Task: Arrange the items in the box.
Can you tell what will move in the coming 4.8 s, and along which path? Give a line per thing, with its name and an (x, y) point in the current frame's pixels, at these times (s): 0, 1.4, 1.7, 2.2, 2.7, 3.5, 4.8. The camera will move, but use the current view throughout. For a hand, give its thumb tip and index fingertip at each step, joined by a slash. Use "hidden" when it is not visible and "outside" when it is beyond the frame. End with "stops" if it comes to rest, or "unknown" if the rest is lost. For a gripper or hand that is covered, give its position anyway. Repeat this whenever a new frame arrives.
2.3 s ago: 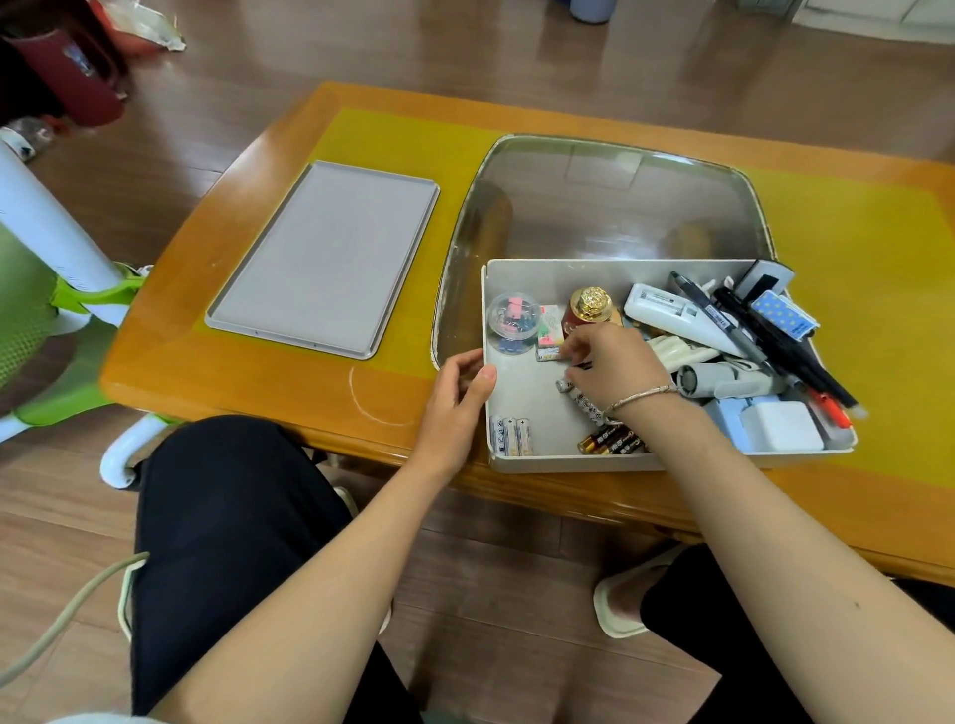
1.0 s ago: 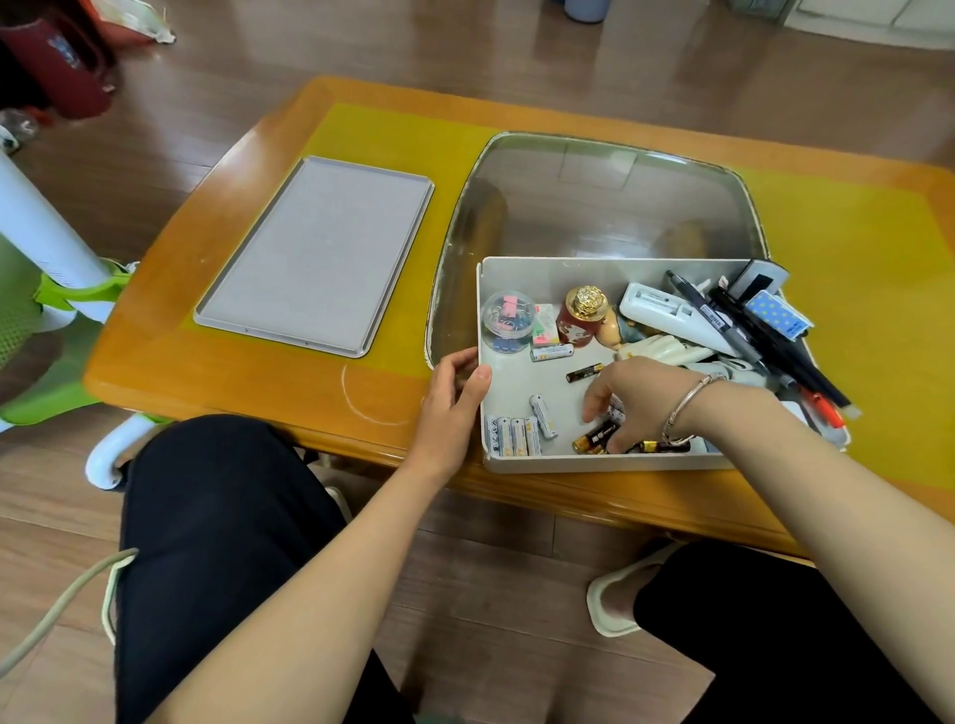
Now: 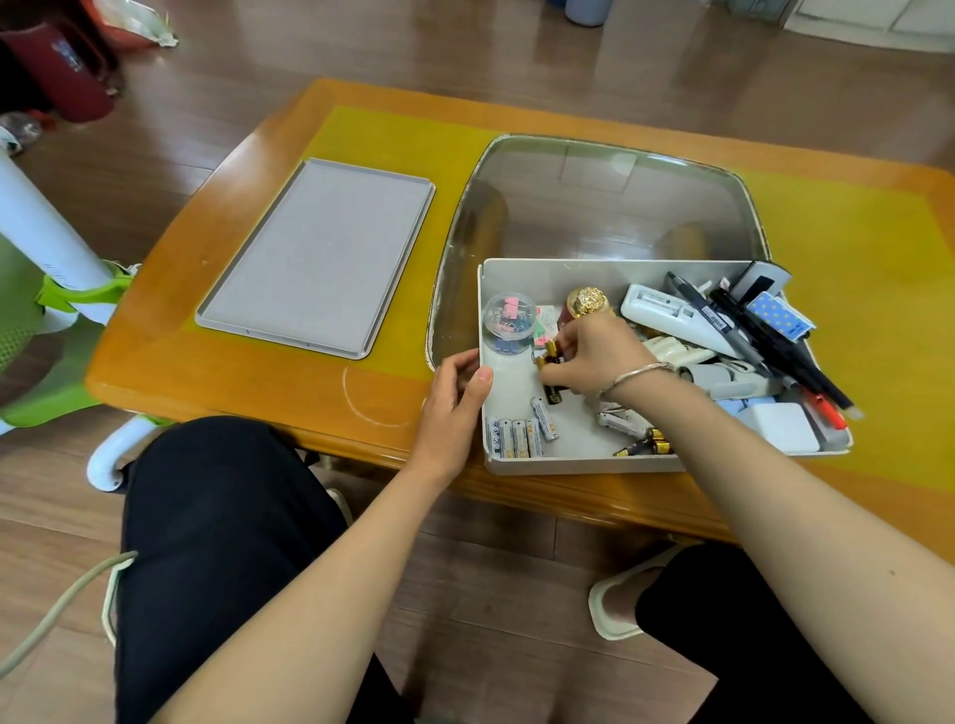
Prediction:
black and gold battery: (549, 379) (493, 402) stops
black and gold battery: hidden (574, 432) (560, 435) (537, 391) (502, 390) (502, 399) (504, 399)
right hand: (544, 370)/(571, 373) (555, 420)/(546, 413) (540, 424)/(524, 418) (521, 380)/(515, 366) (490, 394)/(497, 362) (507, 392)/(497, 373) (600, 437)/(607, 427)

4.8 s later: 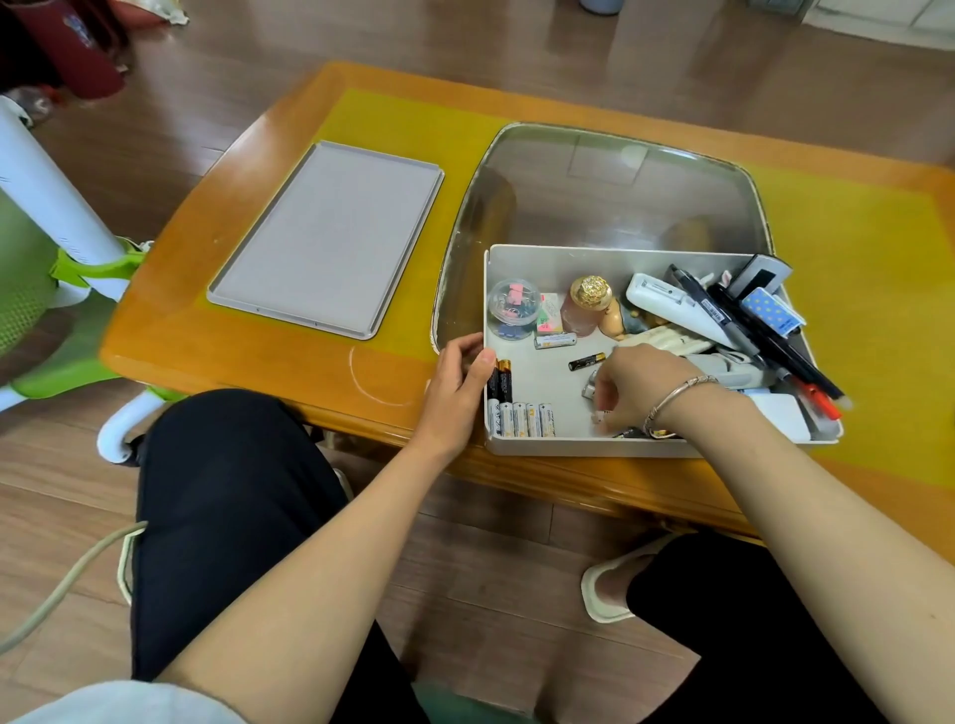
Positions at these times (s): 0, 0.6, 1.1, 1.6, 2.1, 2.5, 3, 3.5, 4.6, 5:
white battery: (600, 417) (577, 406) (560, 422) stops
white battery: hidden hidden hidden (588, 414) (600, 374) (585, 419) (572, 420) stops
black and gold battery: hidden hidden hidden hidden hidden hidden hidden hidden (584, 391) (536, 374)
right hand: (598, 421)/(605, 412) (563, 405)/(564, 391) (575, 429)/(548, 405) (581, 432)/(600, 411) (599, 377)/(598, 364) (569, 400)/(577, 399) (589, 416)/(576, 403) (597, 395)/(611, 373) (581, 395)/(564, 386) (527, 362)/(529, 344)

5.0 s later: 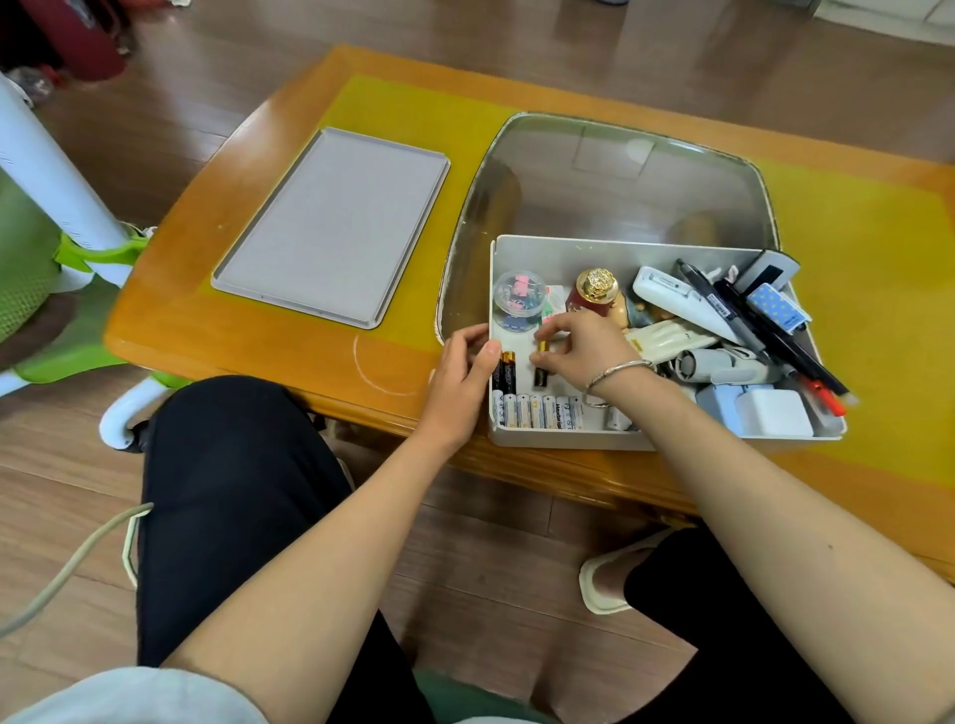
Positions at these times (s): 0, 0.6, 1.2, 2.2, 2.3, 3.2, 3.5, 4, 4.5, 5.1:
white battery: hidden hidden hidden (619, 365) (602, 374) (590, 414) stops
black and gold battery: hidden hidden hidden hidden hidden (674, 427) (674, 427) (658, 424) (593, 377) (535, 371)
right hand: (531, 354)/(533, 335) (558, 380)/(547, 353) (661, 418)/(652, 416) (620, 383)/(637, 378) (603, 389)/(598, 375) (642, 401)/(626, 392) (688, 423)/(677, 416) (672, 420)/(663, 424) (579, 373)/(577, 357) (538, 363)/(533, 344)

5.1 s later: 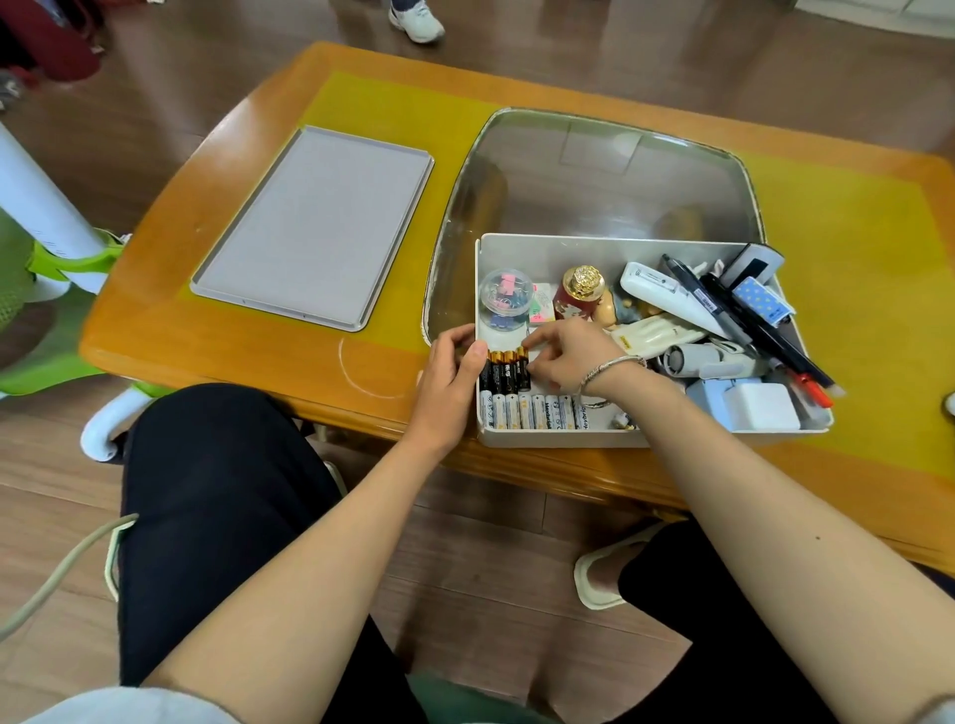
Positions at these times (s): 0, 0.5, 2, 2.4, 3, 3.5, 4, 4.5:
black and gold battery: hidden hidden (625, 397) (611, 402) (537, 372) stops
right hand: (527, 362)/(521, 344) (566, 354)/(546, 346) (625, 418)/(633, 412) (607, 409)/(605, 397) (535, 355)/(537, 343) (551, 365)/(532, 346) (595, 338)/(584, 335) (548, 341)/(535, 324)

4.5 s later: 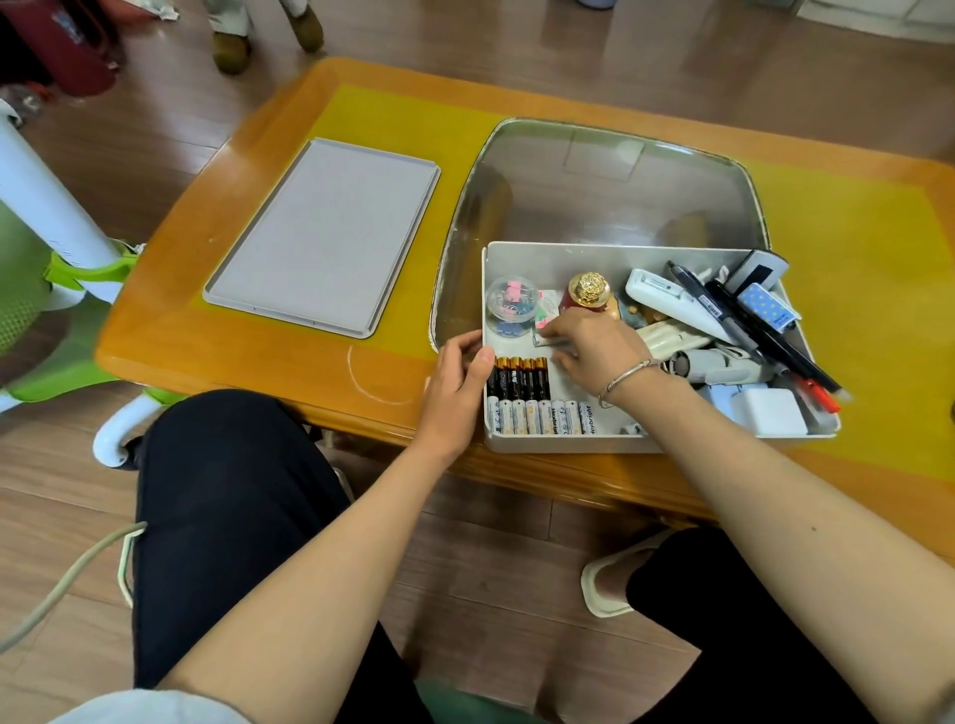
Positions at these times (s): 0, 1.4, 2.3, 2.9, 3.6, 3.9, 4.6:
white battery: (551, 339) (564, 372) (555, 379) stops
white battery: (626, 415) (626, 415) (637, 425) (623, 374) (567, 378) stops
right hand: (554, 347)/(541, 331) (551, 351)/(563, 350) (634, 430)/(642, 415) (617, 389)/(623, 374) (588, 383)/(583, 366) (638, 430)/(626, 430) (614, 427)/(634, 416)

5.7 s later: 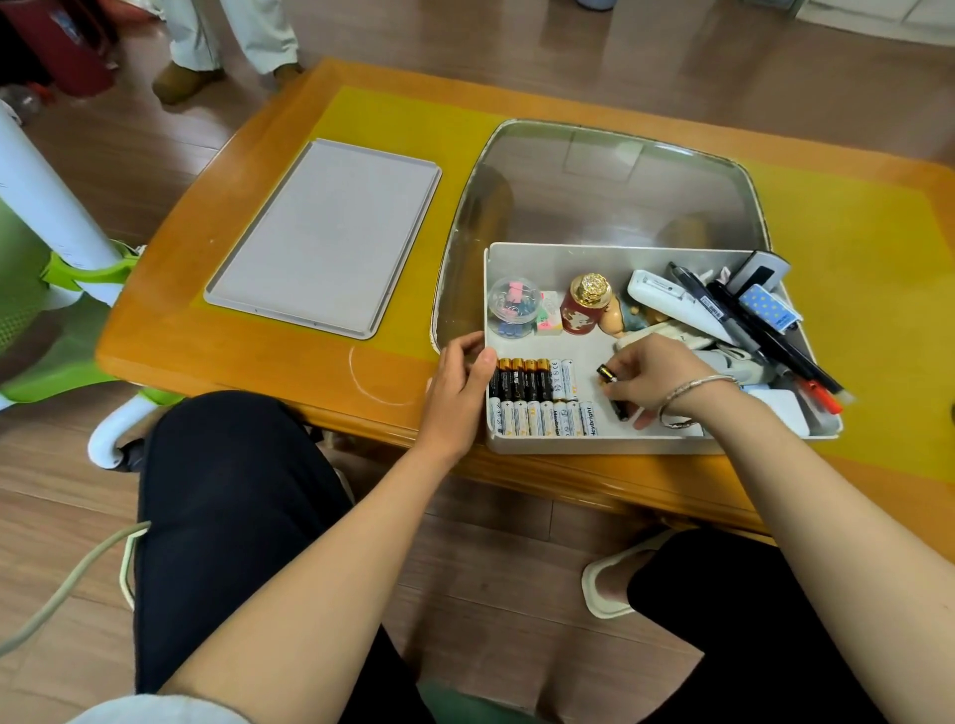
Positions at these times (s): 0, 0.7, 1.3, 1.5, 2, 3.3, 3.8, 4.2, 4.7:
thin black and gold battery: (610, 378) (728, 347) (735, 340) (736, 347) (715, 353) (625, 347) (626, 347) (624, 346) (641, 347)
thin black and gold battery: (619, 406) (718, 393) (706, 387) (707, 393) (686, 396) (600, 376) (600, 375) (600, 373) (620, 378)
thin black battery: hidden (660, 370) (660, 379) (644, 391) (626, 405) (552, 385) (555, 387) (555, 387) hidden
left hand: (500, 347)/(491, 339) (601, 356)/(624, 335) (618, 391)/(666, 363) (614, 397)/(649, 387) (624, 401)/(629, 388) (543, 365)/(570, 368) (550, 360)/(580, 364) (543, 366)/(576, 359) (557, 394)/(604, 399)
right hand: (603, 391)/(603, 388) (704, 376)/(686, 365) (697, 372)/(683, 358) (699, 375)/(684, 360) (678, 379)/(665, 372) (597, 361)/(586, 358) (606, 357)/(595, 347) (601, 357)/(586, 352) (614, 360)/(601, 358)

